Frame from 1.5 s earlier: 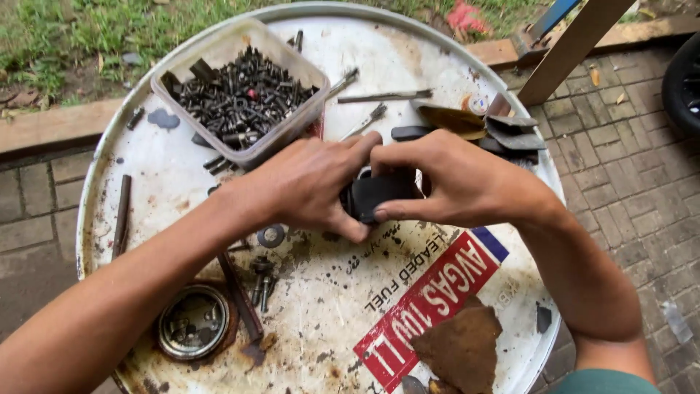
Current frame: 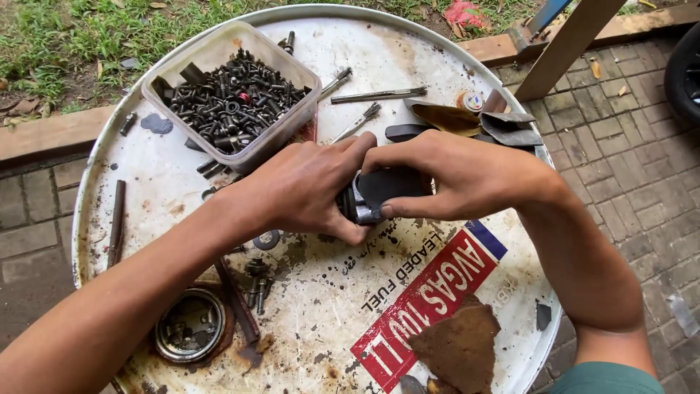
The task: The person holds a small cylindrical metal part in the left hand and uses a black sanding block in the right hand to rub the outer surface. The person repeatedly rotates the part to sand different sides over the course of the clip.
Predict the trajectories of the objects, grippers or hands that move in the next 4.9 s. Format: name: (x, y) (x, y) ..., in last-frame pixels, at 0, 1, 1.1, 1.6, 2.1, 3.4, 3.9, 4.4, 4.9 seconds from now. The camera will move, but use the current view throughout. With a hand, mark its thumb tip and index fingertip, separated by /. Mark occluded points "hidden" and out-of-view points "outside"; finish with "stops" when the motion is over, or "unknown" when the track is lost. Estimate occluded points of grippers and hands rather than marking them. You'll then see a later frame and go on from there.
black sandpaper piece: (392, 186) (381, 190) (387, 185) (396, 178) (395, 180) (390, 180) (377, 186) (395, 181) (375, 184)
left hand: (366, 243)/(357, 173) (369, 239)/(362, 169) (373, 238)/(363, 168) (369, 238)/(360, 170) (367, 240)/(358, 170) (367, 241)/(370, 162) (367, 245)/(378, 150) stops
right hand: (383, 217)/(367, 191) (374, 218)/(361, 193) (382, 217)/(385, 193) (381, 205)/(365, 190) (377, 204)/(387, 191) (384, 206)/(391, 177) (370, 214)/(357, 170) (384, 206)/(377, 174) (374, 211)/(366, 172)

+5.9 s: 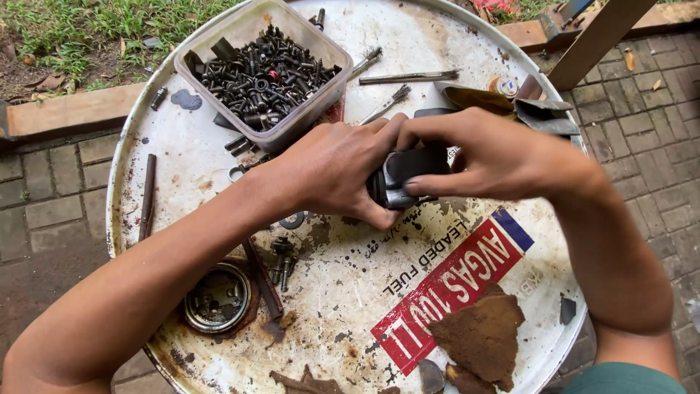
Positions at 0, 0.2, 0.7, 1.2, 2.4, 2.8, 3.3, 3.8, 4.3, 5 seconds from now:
small metal piston: (389, 183) (383, 189) (395, 176) (394, 179) (380, 183) (382, 183) (385, 183) (389, 182) (376, 183) (375, 183)
black sandpaper piece: (418, 164) (398, 168) (450, 164) (434, 170) (406, 177) (418, 176) (420, 173) (425, 169) (410, 174) (407, 173)
right hand: (411, 194)/(402, 167) (395, 197)/(392, 164) (435, 183)/(413, 157) (417, 193)/(418, 181) (392, 203)/(402, 170) (401, 206)/(380, 169) (410, 200)/(398, 171) (416, 199)/(403, 171) (395, 200)/(408, 171) (392, 201)/(396, 169)

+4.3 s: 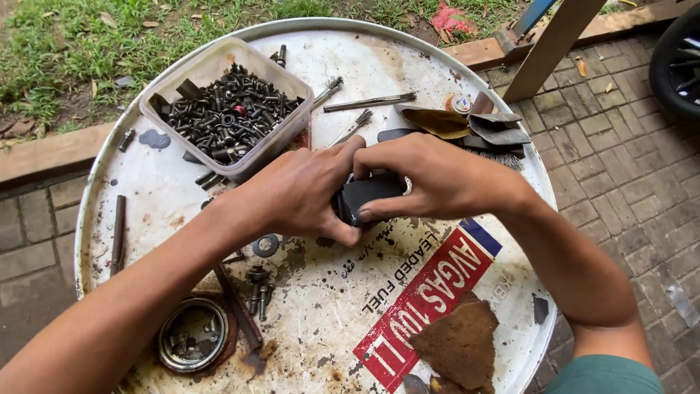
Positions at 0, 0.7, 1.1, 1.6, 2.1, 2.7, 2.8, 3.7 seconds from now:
small metal piston: (345, 204) (343, 204) (355, 203) (355, 198) (353, 199) (343, 209) (354, 203) (342, 219)
black sandpaper piece: (373, 193) (370, 192) (376, 182) (393, 185) (382, 186) (359, 189) (372, 180) (352, 195)
left hand: (361, 246)/(352, 173) (359, 248)/(352, 168) (362, 243)/(351, 171) (358, 241)/(349, 174) (359, 246)/(366, 161) (357, 242)/(368, 161) (357, 242)/(368, 162) (339, 241)/(355, 180)
right hand: (361, 218)/(372, 190) (359, 220)/(361, 189) (365, 208)/(362, 190) (378, 211)/(375, 195) (374, 215)/(368, 194) (351, 215)/(355, 187) (360, 204)/(364, 184) (338, 216)/(339, 189)

